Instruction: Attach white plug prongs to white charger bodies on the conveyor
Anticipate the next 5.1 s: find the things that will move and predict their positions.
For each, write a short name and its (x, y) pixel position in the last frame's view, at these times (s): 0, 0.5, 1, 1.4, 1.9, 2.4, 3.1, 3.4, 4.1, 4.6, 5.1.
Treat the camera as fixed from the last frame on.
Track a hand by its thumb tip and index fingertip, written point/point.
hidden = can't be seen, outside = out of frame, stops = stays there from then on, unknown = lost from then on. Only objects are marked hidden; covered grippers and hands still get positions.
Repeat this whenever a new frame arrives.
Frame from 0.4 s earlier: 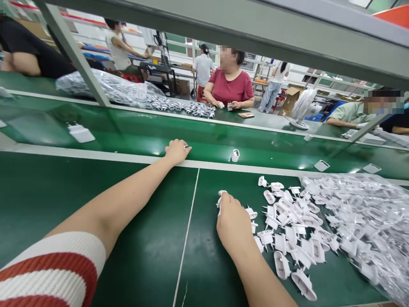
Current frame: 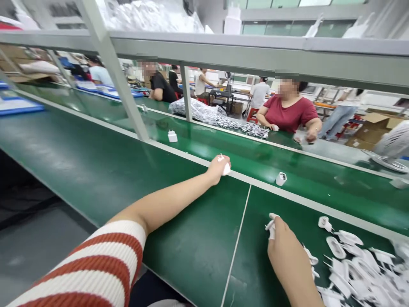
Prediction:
white charger with prongs: (226, 167) (223, 179) (226, 152) (219, 150) (209, 151) (209, 151) (209, 151) (209, 151) hidden hidden hidden
white charger body: (281, 179) (281, 179) (281, 179) (281, 179) (281, 179) (262, 176) (238, 219) (230, 219) (225, 216) (221, 214) (216, 213)
white plug prong piece: (271, 226) (265, 226) (270, 229) (274, 224) (278, 231) (280, 233) (230, 199) (216, 194) (213, 200) (210, 204) (211, 207)
left hand: (232, 157)/(231, 159) (231, 182)/(232, 184) (231, 151)/(227, 149) (225, 150)/(213, 143) (254, 172)/(248, 166) (257, 173)/(254, 164) (243, 231)/(246, 229) (241, 232)/(243, 230) stops
right hand: (280, 235)/(271, 220) (278, 234)/(271, 218) (278, 236)/(269, 218) (276, 239)/(266, 219) (278, 235)/(268, 223) (274, 224)/(270, 215) (258, 225)/(253, 214) (247, 228)/(240, 210) (248, 227)/(239, 217) (251, 227)/(239, 220) (252, 229)/(242, 222)

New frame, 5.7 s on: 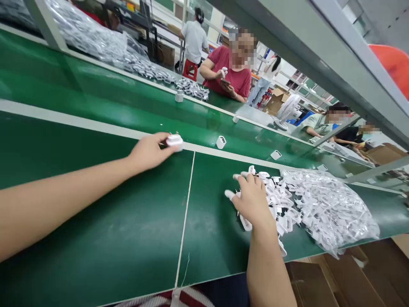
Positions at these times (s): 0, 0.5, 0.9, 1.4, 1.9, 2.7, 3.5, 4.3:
white charger body: (174, 143) (147, 114) (147, 114) (147, 114) (147, 114) (147, 114) hidden hidden
white charger body: (221, 142) (221, 142) (209, 137) (192, 198) (189, 196) (182, 198) (186, 199) (189, 181)
white plug prong piece: (174, 137) (147, 106) (147, 106) (147, 106) (147, 106) hidden hidden hidden
white plug prong piece: hidden (226, 184) (222, 172) (206, 184) (211, 186) (197, 197) (198, 197) (189, 173)
left hand: (180, 148)/(175, 143) (192, 125)/(171, 106) (211, 139)/(210, 138) (194, 206)/(199, 185) (193, 205)/(197, 198) (191, 201)/(192, 200) (191, 202)/(193, 200) (195, 182)/(195, 174)
right hand: (230, 192)/(232, 175) (234, 192)/(225, 182) (227, 174)/(227, 167) (207, 188)/(210, 175) (204, 182)/(208, 176) (193, 193)/(185, 191) (195, 193)/(188, 191) (208, 195)/(213, 172)

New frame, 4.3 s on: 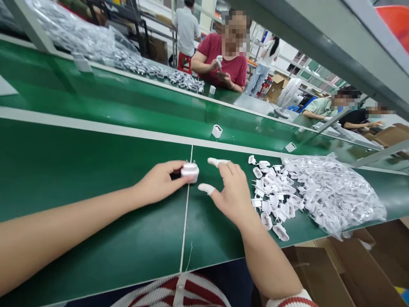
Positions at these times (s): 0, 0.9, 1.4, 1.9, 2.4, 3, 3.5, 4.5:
white charger body: (190, 174) (137, 111) stops
white charger body: (217, 131) (202, 126) (190, 182) (185, 184) (178, 183) (173, 184) (170, 185) (160, 118)
white plug prong piece: (190, 166) (134, 103) (134, 103) (134, 103) (134, 103) (134, 103) hidden hidden
white plug prong piece: hidden (239, 169) (218, 171) (159, 170) (168, 176) (161, 179) (164, 181) (159, 112)
left hand: (194, 173)/(193, 166) (208, 131)/(201, 126) (193, 188)/(196, 173) (192, 191)/(193, 183) (190, 189)/(190, 187) (189, 188)/(189, 187) (188, 188)/(187, 187) (171, 113)/(152, 119)
right hand: (207, 185)/(211, 163) (215, 173)/(218, 163) (212, 166)/(211, 161) (191, 171)/(195, 167) (192, 181)/(184, 176) (191, 179)/(184, 175) (193, 181)/(185, 181) (241, 169)/(247, 160)

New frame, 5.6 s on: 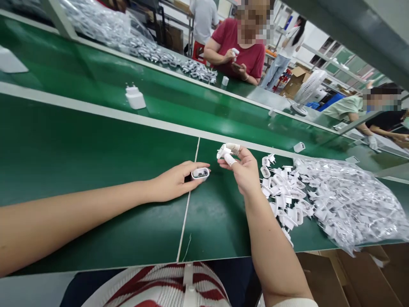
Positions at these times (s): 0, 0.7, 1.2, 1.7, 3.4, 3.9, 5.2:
white charger body: (200, 174) (176, 176) (174, 178) (168, 179) (177, 106) stops
white charger body: (299, 148) (299, 148) (299, 148) (299, 148) (299, 148) (248, 134) (208, 188)
white plug prong piece: (223, 153) (188, 173) (187, 176) (184, 176) (174, 98) (174, 98) hidden
white plug prong piece: hidden hidden hidden hidden hidden (250, 167) (210, 185)
left hand: (202, 180)/(208, 163) (198, 185)/(198, 180) (197, 185)/(198, 181) (197, 185)/(193, 183) unknown
right hand: (223, 153)/(225, 147) (203, 176)/(193, 166) (203, 175)/(189, 170) (202, 174)/(187, 176) (257, 188)/(250, 184) (245, 171)/(249, 158) (216, 186)/(214, 181)

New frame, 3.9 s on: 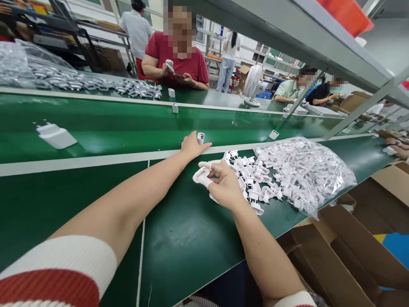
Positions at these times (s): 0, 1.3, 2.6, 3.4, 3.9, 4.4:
white charger body: (201, 138) (162, 213) (148, 218) (136, 222) (162, 182) (125, 134)
white plug prong piece: (202, 173) (140, 218) (135, 221) (140, 216) (160, 172) (121, 127)
left hand: (208, 144)/(197, 134) (167, 219)/(171, 208) (166, 218)/(169, 210) (167, 218)/(171, 203) (167, 180)/(165, 174) (137, 132)/(126, 130)
right hand: (196, 180)/(199, 164) (163, 210)/(159, 206) (168, 204)/(164, 208) (171, 206)/(163, 205) (191, 186)/(193, 170) (203, 189)/(197, 182)

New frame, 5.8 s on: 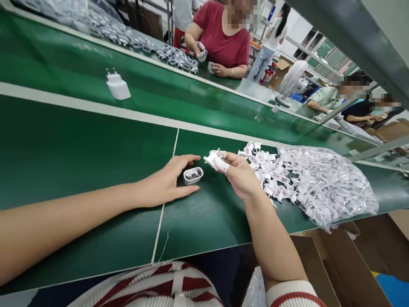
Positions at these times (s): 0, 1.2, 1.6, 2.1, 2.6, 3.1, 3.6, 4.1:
white charger body: (193, 176) (189, 178) (192, 178) (189, 177) (189, 176) (192, 181) (194, 174) (204, 168)
white plug prong piece: (212, 159) (188, 173) (189, 170) (187, 172) (189, 172) (188, 163) (187, 157) (189, 162)
left hand: (197, 185)/(202, 164) (195, 180)/(197, 179) (195, 180)/(197, 178) (193, 179)/(197, 177) (195, 180)/(198, 177) (190, 184)/(202, 183) (186, 163)/(205, 170) (190, 163)/(205, 176)
right hand: (212, 162)/(212, 155) (196, 173)/(187, 167) (198, 170)/(191, 166) (199, 172)/(191, 169) (197, 172)/(194, 164) (186, 209)/(192, 162) (192, 191)/(197, 159) (206, 180)/(205, 160)

